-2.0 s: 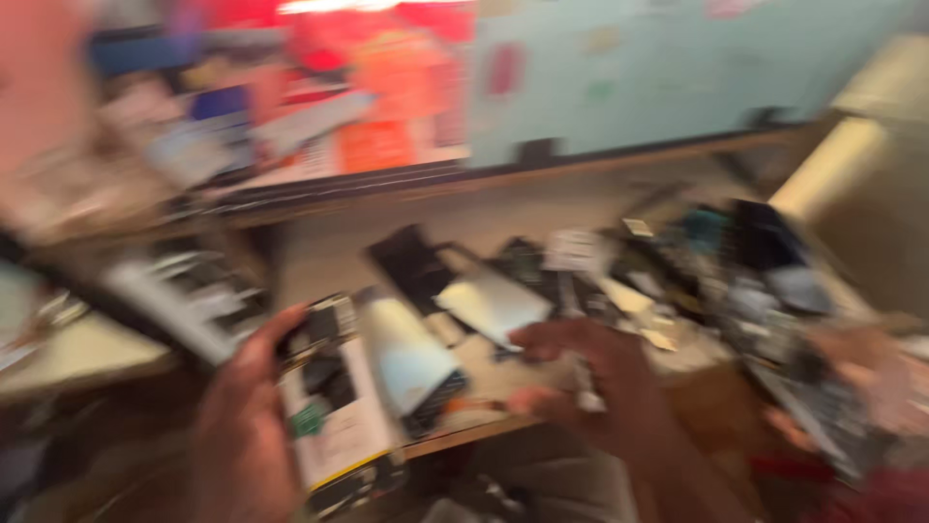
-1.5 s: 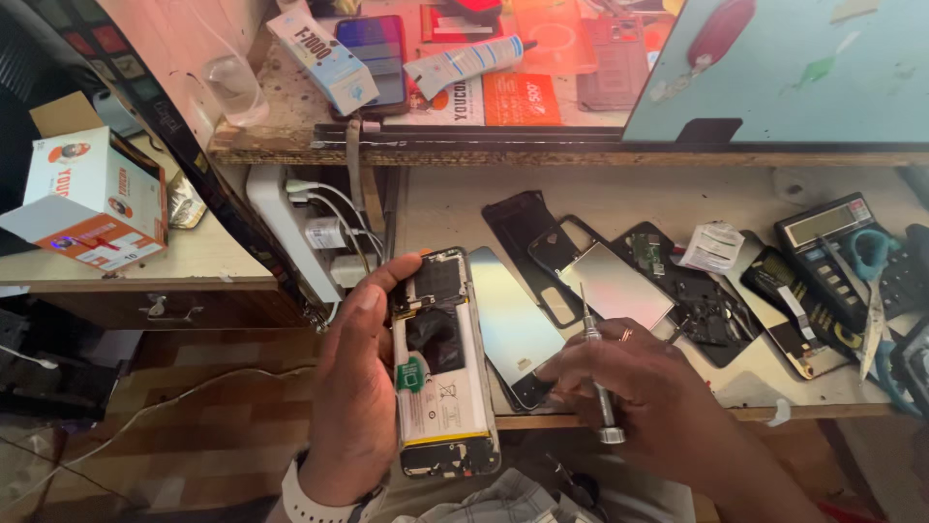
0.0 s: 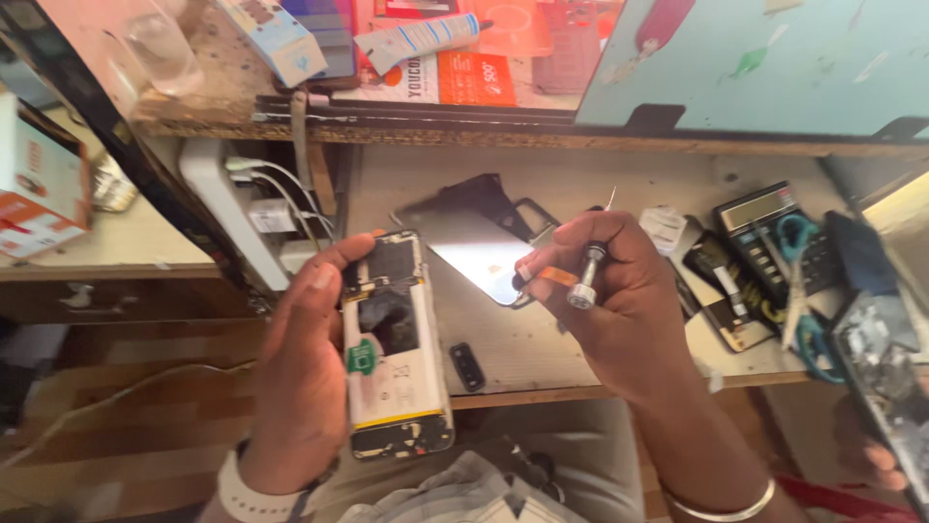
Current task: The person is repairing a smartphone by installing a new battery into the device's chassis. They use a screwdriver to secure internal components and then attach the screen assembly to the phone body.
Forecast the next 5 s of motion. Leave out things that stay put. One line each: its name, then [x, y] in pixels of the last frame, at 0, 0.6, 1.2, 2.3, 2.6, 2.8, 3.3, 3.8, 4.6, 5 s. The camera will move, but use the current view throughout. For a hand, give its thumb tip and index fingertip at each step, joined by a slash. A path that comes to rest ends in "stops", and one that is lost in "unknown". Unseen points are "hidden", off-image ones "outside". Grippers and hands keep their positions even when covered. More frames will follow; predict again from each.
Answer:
opened smartphone with exposed battery: [395, 346] [400, 343] [400, 341] [395, 345] [394, 345] [393, 344] [383, 344] [381, 338] stops
silver precision screwdriver: [594, 261] [749, 212] [762, 217] [618, 305] [617, 304] [614, 302] [659, 296] [628, 302] [617, 289] [611, 283]
phone display panel with orange flex cable: [472, 250] [660, 195] [688, 181] stops
blue-edged phone frame with silver plate: [537, 221] [537, 221] [537, 221] [537, 221] [556, 255] [556, 256] [574, 253] stops
left hand: [324, 275]/[370, 245] [324, 275]/[371, 246] [323, 273]/[370, 247] [319, 274]/[368, 246] [316, 274]/[368, 246] [315, 272]/[368, 245] [294, 275]/[352, 248] [278, 268]/[348, 245] [249, 279]/[343, 250] [254, 275]/[344, 246]
right hand: [541, 286]/[565, 240] [688, 223]/[724, 195] [712, 225]/[797, 193] [575, 317]/[597, 291] [577, 320]/[594, 292] [573, 325]/[591, 292] [633, 281]/[626, 252] [593, 296]/[595, 266] [618, 292]/[642, 264] [576, 297]/[592, 274]

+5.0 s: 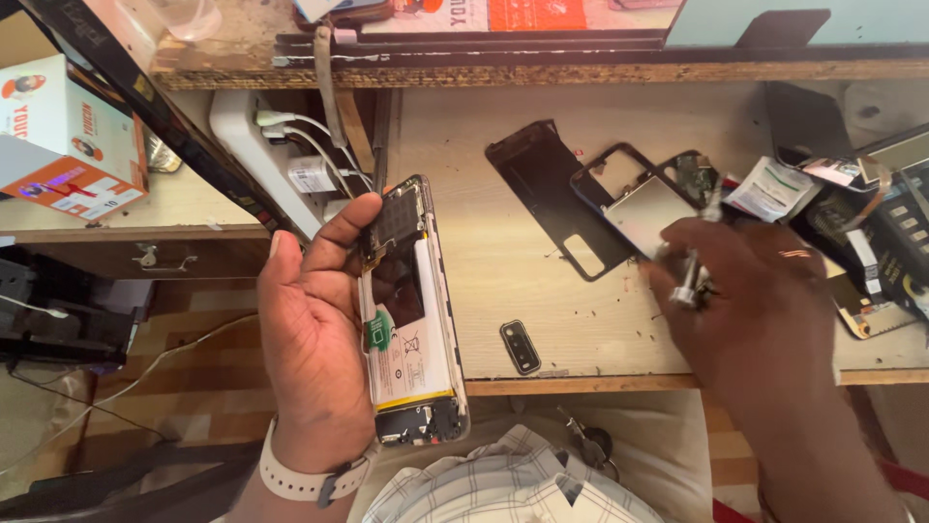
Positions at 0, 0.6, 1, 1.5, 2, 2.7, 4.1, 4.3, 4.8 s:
silver precision screwdriver: [697, 254] [769, 268] [733, 293] [691, 364] [691, 353] [717, 323] [636, 377] [632, 386] [647, 392]
left hand: [273, 237]/[376, 204] [278, 230]/[376, 201] [275, 231]/[376, 202] [279, 241]/[383, 209] [292, 240]/[386, 220] [262, 241]/[394, 221] [283, 249]/[393, 217] stops
right hand: [648, 269]/[672, 242] [792, 242]/[731, 265] [733, 276]/[705, 282] [689, 378]/[669, 354] [684, 367]/[658, 336] [724, 336]/[703, 310] [613, 369]/[606, 357] [600, 382]/[594, 363] [613, 393]/[603, 367]

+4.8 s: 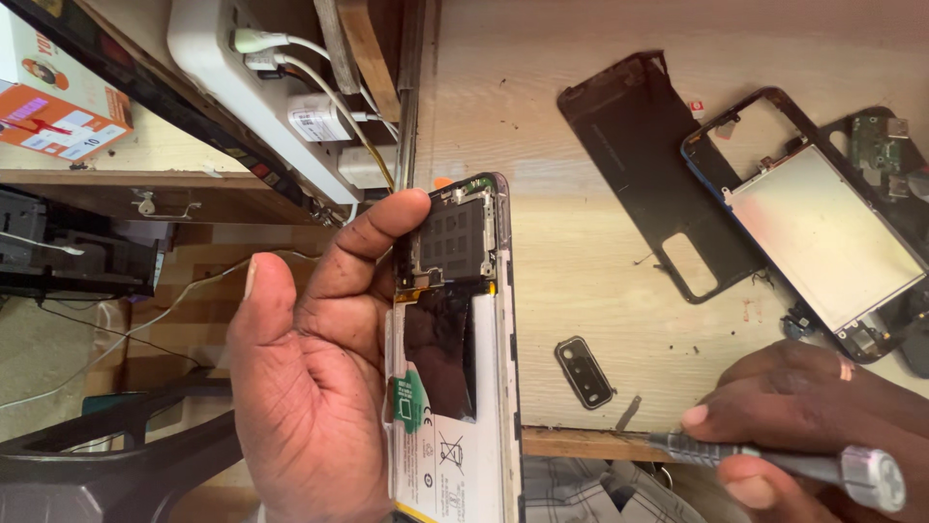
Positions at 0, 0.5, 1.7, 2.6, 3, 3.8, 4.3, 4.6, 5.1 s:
opened smartphone with exposed battery: [454, 363] [451, 370] [394, 391] [480, 365] [477, 367] [484, 365] [482, 352] [483, 358] [478, 349]
silver precision screwdriver: [769, 459] [785, 412] [849, 238] [757, 361] outside [857, 238] outside outside [800, 415]
blue-edged phone frame with silver plate: [813, 227] [813, 227] [813, 227] [813, 227] [813, 227] [771, 189] [874, 164] [828, 217] [733, 254]
left hand: [249, 261]/[420, 207] [249, 258]/[419, 204] [134, 285]/[341, 215] [320, 239]/[454, 198] [311, 251]/[448, 208] [320, 245]/[459, 209] [321, 248]/[448, 210] [327, 243]/[456, 209] [323, 249]/[449, 212]
right hand: [715, 452]/[699, 408] [752, 410]/[724, 358] [734, 280]/[746, 256] [716, 388]/[701, 328] [818, 300]/[859, 263] [798, 290]/[870, 273] outside [876, 322]/outside [779, 381]/[823, 383]

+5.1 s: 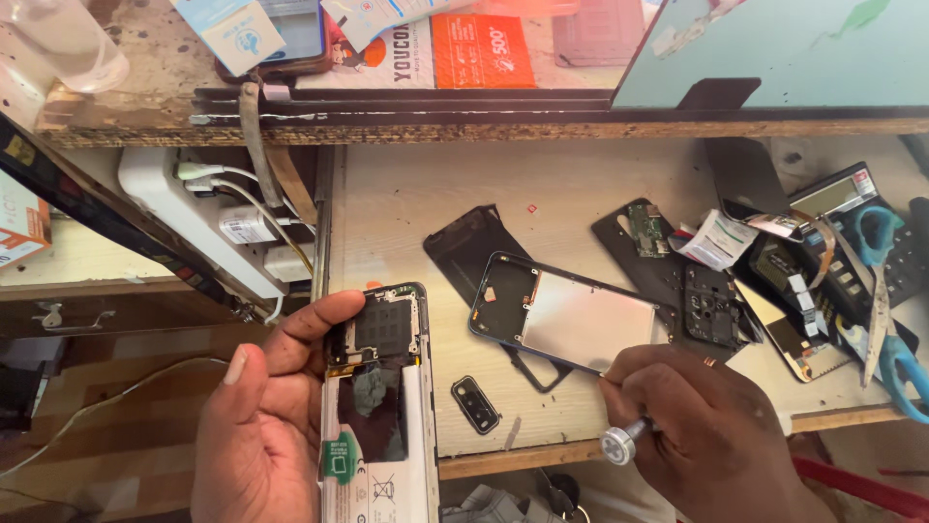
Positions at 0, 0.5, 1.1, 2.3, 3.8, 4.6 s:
opened smartphone with exposed battery: [379, 414] [378, 415] [376, 416] [384, 420] [380, 415] [415, 415]
silver precision screwdriver: [630, 434] [634, 431] [660, 409] [609, 284] [549, 255] [565, 248]
blue-edged phone frame with silver plate: [572, 317] [573, 316] [570, 318] [607, 185] stops
left hand: [244, 345]/[353, 302] [234, 343]/[350, 305] [236, 342]/[347, 301] [238, 337]/[351, 293] [242, 336]/[349, 292] [404, 378]/[409, 306]
right hand: [616, 410]/[639, 407] [607, 402]/[641, 408] [628, 410]/[664, 400] [557, 343]/[621, 286] [529, 297]/[554, 281] [557, 255]/[575, 221]

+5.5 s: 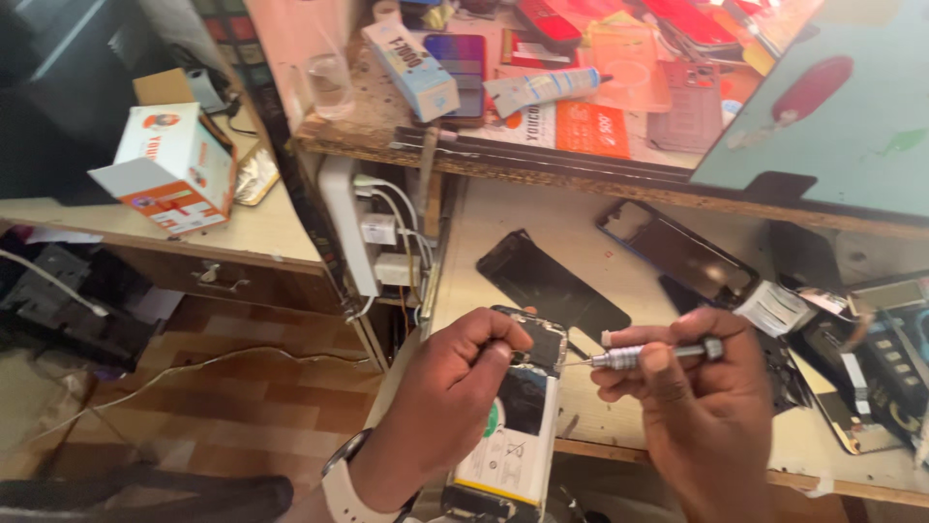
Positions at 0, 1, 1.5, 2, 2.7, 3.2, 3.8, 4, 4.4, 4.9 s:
silver precision screwdriver: [647, 354] [627, 368] [631, 372] [630, 377] [631, 379] [635, 382] stops
left hand: [508, 345]/[525, 348] [533, 384]/[525, 369] [526, 377]/[525, 366] [528, 380]/[530, 368] [527, 377]/[533, 373] [531, 375]/[538, 373] [534, 379]/[540, 374] stops
right hand: [659, 355]/[679, 325] [635, 367]/[660, 342] [636, 375]/[667, 349] [635, 380]/[670, 355] [637, 389]/[672, 358] stops

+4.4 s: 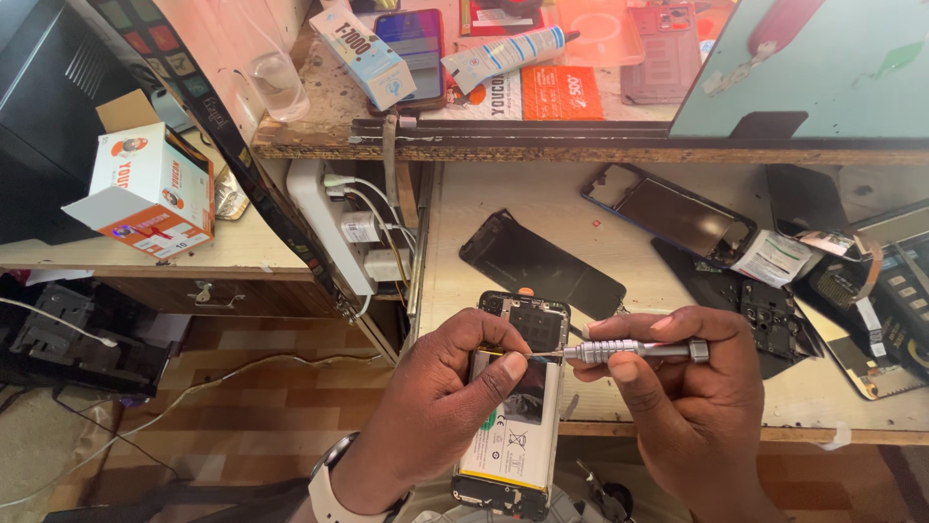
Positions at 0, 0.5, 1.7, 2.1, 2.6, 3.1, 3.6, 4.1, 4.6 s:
opened smartphone with exposed battery: [514, 407] [515, 405] [491, 419] [489, 417] [487, 424] [493, 437] [502, 450] [504, 436] [500, 404]
silver precision screwdriver: [624, 352] [622, 352] [547, 332] [538, 330] [500, 328] [479, 324] [466, 374] [616, 261] [582, 301]
left hand: [518, 363]/[519, 356] [520, 362]/[520, 353] [486, 349]/[459, 272] [483, 349]/[454, 271] [481, 345]/[450, 269] [482, 347]/[457, 273] [485, 366]/[454, 280] [493, 361]/[470, 289] [477, 319]/[467, 272]
right hand: [628, 358]/[661, 325] [627, 359]/[660, 325] [537, 345]/[573, 294] [529, 342]/[560, 292] [499, 350]/[504, 293] [490, 349]/[478, 302] [475, 387]/[459, 326] [616, 286]/[632, 192] [539, 324]/[541, 299]

